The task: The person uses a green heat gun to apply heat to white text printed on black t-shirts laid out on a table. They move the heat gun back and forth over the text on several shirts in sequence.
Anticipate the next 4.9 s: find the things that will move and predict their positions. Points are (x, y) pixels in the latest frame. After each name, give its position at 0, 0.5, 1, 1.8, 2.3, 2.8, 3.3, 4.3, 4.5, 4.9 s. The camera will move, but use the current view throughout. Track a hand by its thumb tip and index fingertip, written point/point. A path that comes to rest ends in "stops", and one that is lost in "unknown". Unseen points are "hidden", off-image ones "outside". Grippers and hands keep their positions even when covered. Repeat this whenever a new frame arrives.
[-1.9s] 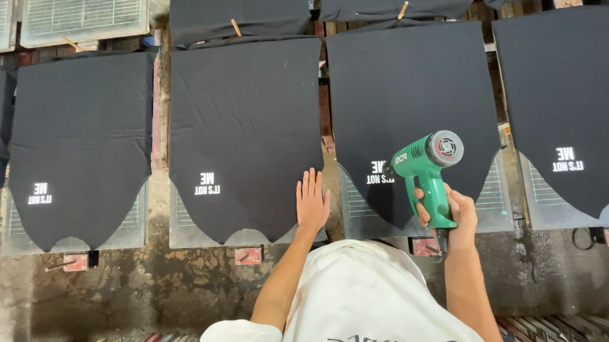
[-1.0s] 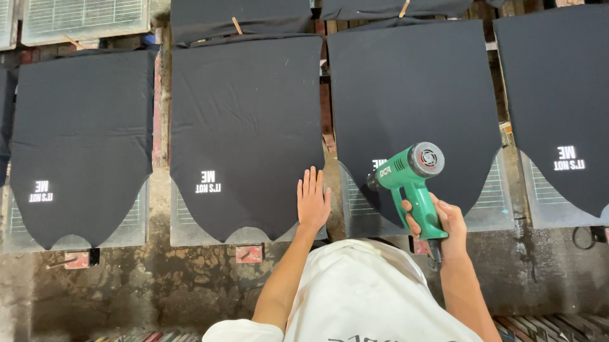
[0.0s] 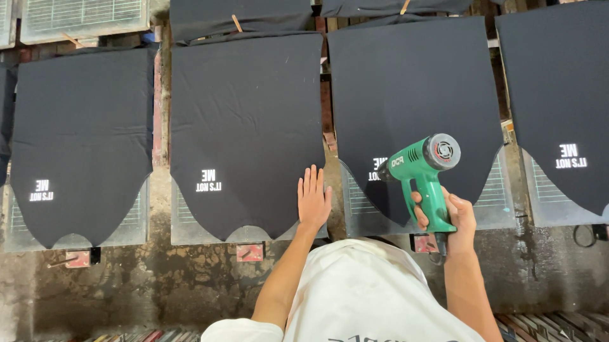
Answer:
green heat gun: (423, 175) (428, 176) (438, 172) (433, 182) (410, 181) (418, 171) (419, 162) (430, 166) (433, 171) (440, 177)
right hand: (454, 195)/(422, 184) (458, 198)/(429, 188) (467, 194)/(442, 187) (463, 206)/(435, 196) (442, 201)/(412, 191) (444, 192)/(417, 180) (448, 181)/(421, 174) (460, 187)/(431, 178) (463, 193)/(433, 183) (469, 199)/(443, 191)

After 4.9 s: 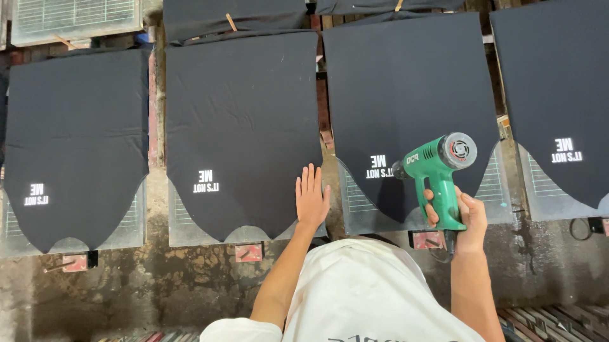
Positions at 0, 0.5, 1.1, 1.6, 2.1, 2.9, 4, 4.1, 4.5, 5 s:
green heat gun: (437, 174) (423, 177) (445, 173) (437, 186) (443, 183) (454, 183) (420, 183) (419, 182) (421, 186) (426, 183)
left hand: (329, 185)/(319, 168) (333, 186)/(322, 168) (337, 197)/(334, 179) (331, 199)/(327, 180) (321, 201)/(317, 182) (347, 187)/(341, 168) (313, 191)/(303, 173) (312, 190)/(303, 172) (315, 190)/(307, 174) (317, 192)/(309, 175)
right hand: (466, 195)/(440, 187) (454, 199)/(422, 190) (470, 198)/(449, 198) (466, 212)/(440, 209) (470, 210)/(445, 209) (483, 212)/(449, 202) (452, 210)/(418, 192) (449, 209)/(417, 192) (454, 215)/(420, 198) (457, 210)/(424, 194)

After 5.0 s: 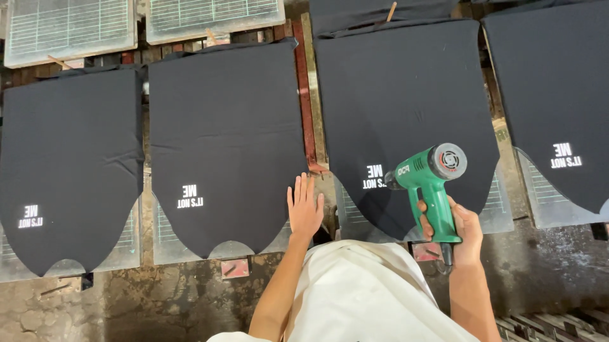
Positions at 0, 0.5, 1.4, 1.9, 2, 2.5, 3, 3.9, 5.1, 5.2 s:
green heat gun: (429, 182) (431, 176) (423, 186) (426, 183) (426, 182) (433, 180) (427, 185) (406, 180) (413, 183) (415, 182)
right hand: (461, 207)/(427, 193) (461, 201)/(429, 187) (457, 209)/(421, 197) (457, 208)/(425, 194) (458, 205)/(425, 192) (463, 206)/(431, 190) (461, 210)/(424, 197) (440, 201)/(406, 192) (447, 206)/(414, 195) (449, 204)/(415, 193)

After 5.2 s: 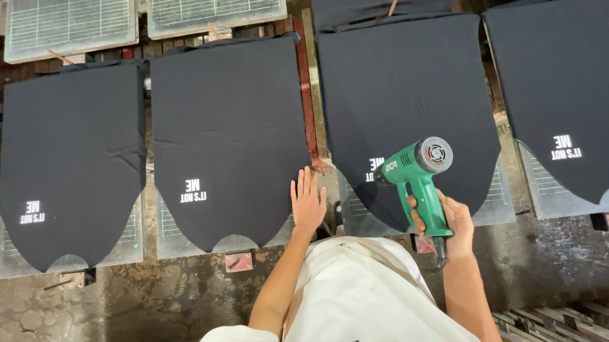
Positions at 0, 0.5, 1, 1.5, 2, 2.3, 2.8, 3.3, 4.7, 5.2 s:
green heat gun: (417, 177) (417, 170) (421, 173) (416, 168) (413, 160) (413, 156) (419, 158) (423, 165) (426, 169) (414, 168)
right hand: (452, 199)/(417, 188) (449, 191)/(417, 182) (455, 196)/(421, 186) (449, 190)/(416, 180) (444, 181)/(414, 172) (444, 177)/(414, 168) (449, 179)/(419, 169) (455, 188)/(423, 178) (458, 191)/(426, 180) (448, 188)/(414, 179)

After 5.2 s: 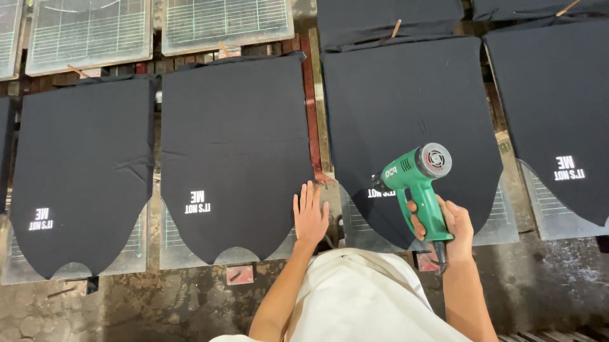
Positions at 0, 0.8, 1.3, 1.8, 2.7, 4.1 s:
green heat gun: (417, 182) (419, 172) (425, 175) (421, 187) (419, 192) (434, 183)
right hand: (450, 202)/(417, 193) (449, 192)/(418, 182) (456, 198)/(426, 188) (457, 208)/(421, 200) (454, 214)/(418, 201) (466, 209)/(435, 197)

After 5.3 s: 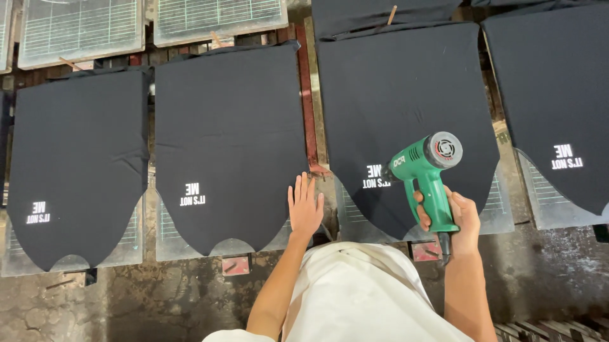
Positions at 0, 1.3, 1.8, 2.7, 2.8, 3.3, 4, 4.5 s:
green heat gun: (425, 172) (439, 187) (454, 175) (405, 188) (405, 184) (412, 182) (427, 191) (422, 184)
left hand: (322, 193)/(313, 179) (343, 189)/(334, 172) (344, 182)/(337, 166) (310, 188)/(299, 171) (309, 189)/(299, 172) (313, 196)/(304, 179) (331, 194)/(321, 176) (332, 194)/(323, 177)
right hand: (458, 195)/(424, 185) (461, 210)/(435, 210) (476, 198)/(453, 185) (428, 207)/(407, 194) (426, 209)/(406, 194) (431, 206)/(411, 190) (451, 216)/(427, 202) (446, 208)/(420, 192)

